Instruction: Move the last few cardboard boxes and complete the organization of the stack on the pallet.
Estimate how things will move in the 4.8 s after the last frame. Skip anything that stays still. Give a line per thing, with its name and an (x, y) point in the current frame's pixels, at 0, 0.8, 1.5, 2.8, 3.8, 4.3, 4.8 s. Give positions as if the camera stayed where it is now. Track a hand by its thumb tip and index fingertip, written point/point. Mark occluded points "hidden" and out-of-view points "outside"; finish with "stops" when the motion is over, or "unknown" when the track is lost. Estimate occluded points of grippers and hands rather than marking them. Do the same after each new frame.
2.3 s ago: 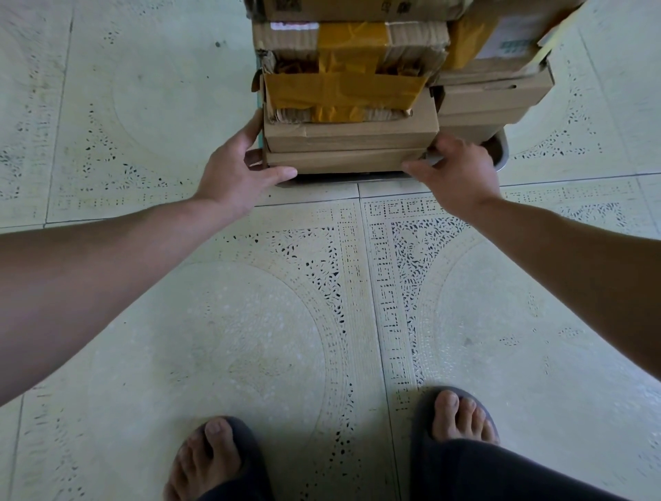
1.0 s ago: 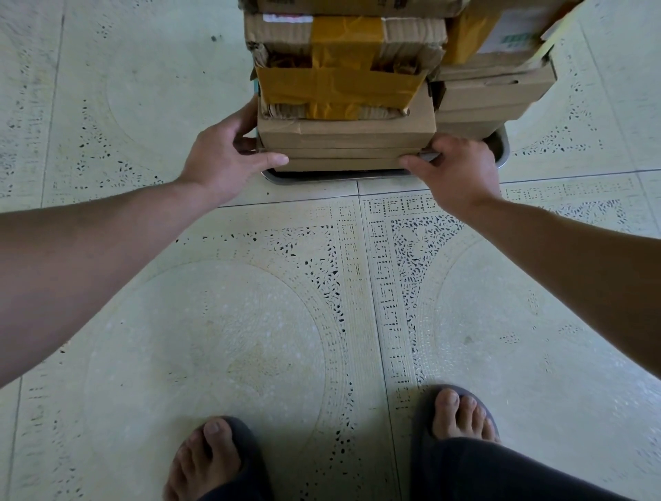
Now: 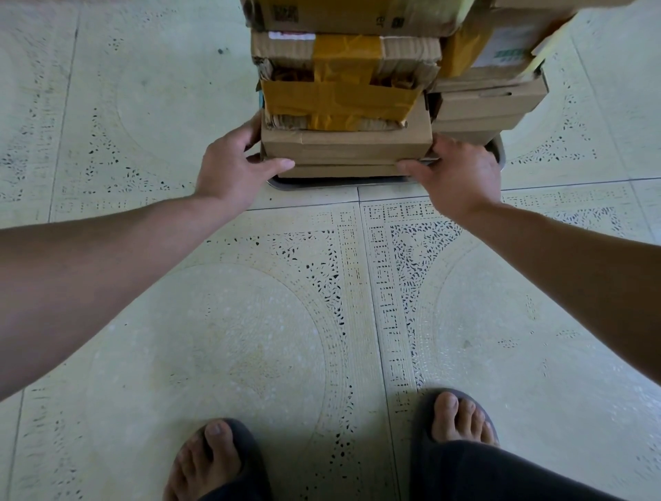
worn cardboard box with orange tape: (345, 83) (345, 83) (345, 83) (347, 92) (349, 100) (347, 104) (347, 104)
printed cardboard box with yellow tape: (353, 15) (353, 15) (353, 15) (353, 15) (353, 15) (353, 15) outside
left hand: (292, 159)/(275, 117) (289, 169)/(277, 148) (297, 166)/(265, 114) (295, 140)/(274, 85) (306, 135)/(269, 75) (298, 75)/outside (290, 70)/(259, 7)
right hand: (401, 154)/(418, 150) (406, 162)/(420, 168) (401, 164)/(420, 159) (393, 138)/(410, 136) (395, 133)/(413, 119) (404, 86)/(456, 37) (411, 77)/(453, 24)

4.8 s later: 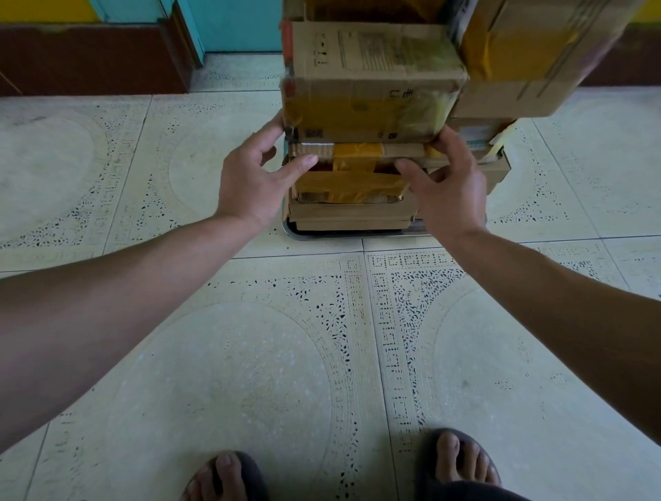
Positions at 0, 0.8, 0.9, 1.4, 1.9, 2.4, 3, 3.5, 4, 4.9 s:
left hand: (314, 154)/(295, 115) (312, 152)/(286, 132) (311, 152)/(285, 132) (313, 165)/(285, 128) (297, 205)/(309, 169) (289, 205)/(300, 161) (255, 232)/(258, 188) unknown
right hand: (400, 158)/(428, 125) (406, 159)/(435, 143) (407, 158)/(435, 143) (405, 167)/(428, 146) (407, 184)/(404, 175) (409, 188)/(406, 172) (452, 219)/(436, 200) unknown

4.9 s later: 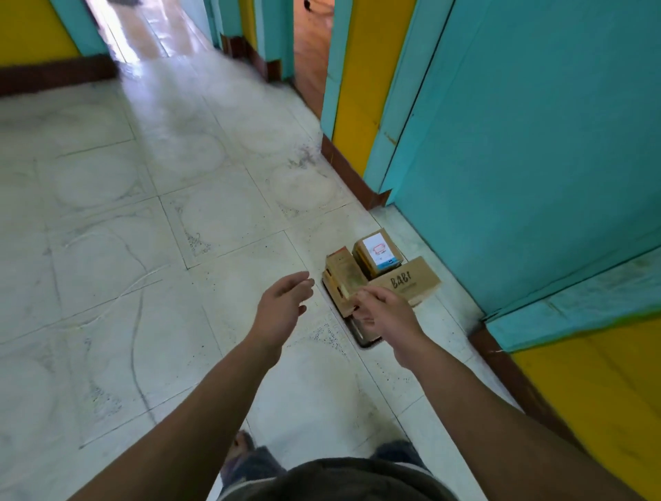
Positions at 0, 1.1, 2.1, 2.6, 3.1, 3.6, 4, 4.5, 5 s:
left hand: (309, 283)/(312, 273) (468, 351)/(463, 343) (415, 355)/(412, 351) (391, 348)/(390, 344) (378, 350)/(374, 346) (382, 351)/(381, 335) (383, 350)/(382, 337) (379, 340)/(371, 337) (380, 340)/(373, 336)
right hand: (360, 293)/(354, 289) (511, 341)/(501, 339) (432, 344)/(432, 347) (406, 342)/(404, 343) (412, 326)/(411, 322) (412, 330)/(402, 320) (413, 330)/(402, 319) (405, 328)/(402, 319) (404, 328)/(402, 317)

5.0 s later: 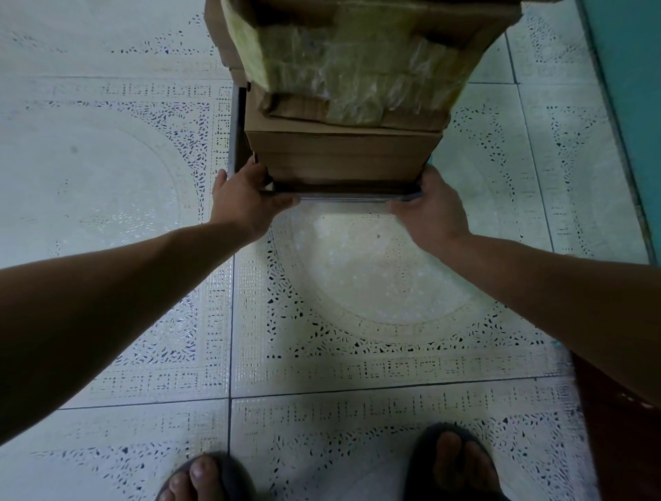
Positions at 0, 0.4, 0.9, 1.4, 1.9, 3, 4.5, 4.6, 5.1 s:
left hand: (298, 189)/(286, 171) (301, 194)/(291, 178) (300, 192)/(285, 178) (289, 177)/(277, 166) (290, 174)/(276, 163) (291, 170)/(278, 145) (300, 151)/(276, 80) (299, 142)/(274, 69) (291, 135)/(280, 82)
right hand: (392, 197)/(406, 170) (394, 199)/(404, 178) (397, 193)/(402, 179) (405, 184)/(412, 191) (404, 179)/(410, 176) (395, 165)/(410, 163) (399, 148)/(421, 129) (398, 145)/(428, 113) (405, 133)/(434, 106)

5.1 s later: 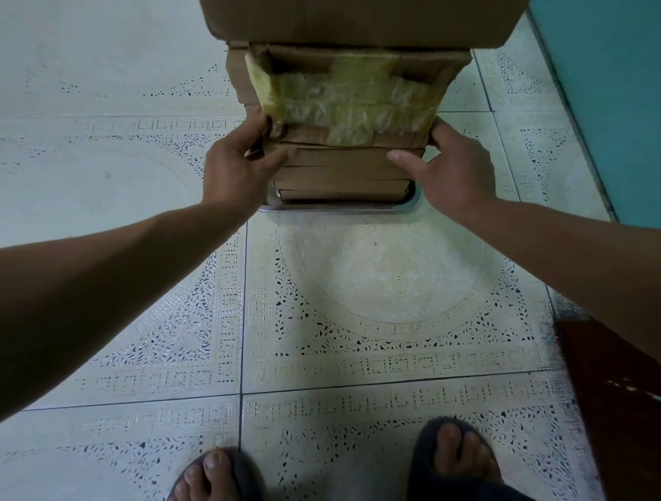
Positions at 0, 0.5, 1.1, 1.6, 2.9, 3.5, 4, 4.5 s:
large BABI cardboard box: (364, 23) (364, 23) (364, 23) (364, 23) outside outside outside outside
left hand: (296, 152)/(287, 112) (291, 152)/(275, 116) (294, 155)/(278, 112) (291, 149)/(280, 114) (302, 75)/(211, 8) (296, 64)/(221, 14) (301, 74)/(219, 22) (291, 98)/(237, 54)
right hand: (390, 149)/(414, 128) (393, 146)/(411, 131) (396, 159)/(413, 133) (403, 153)/(413, 148) (431, 74)/(478, 28) (432, 66)/(494, 24) (431, 77)/(494, 30) (405, 115)/(458, 74)

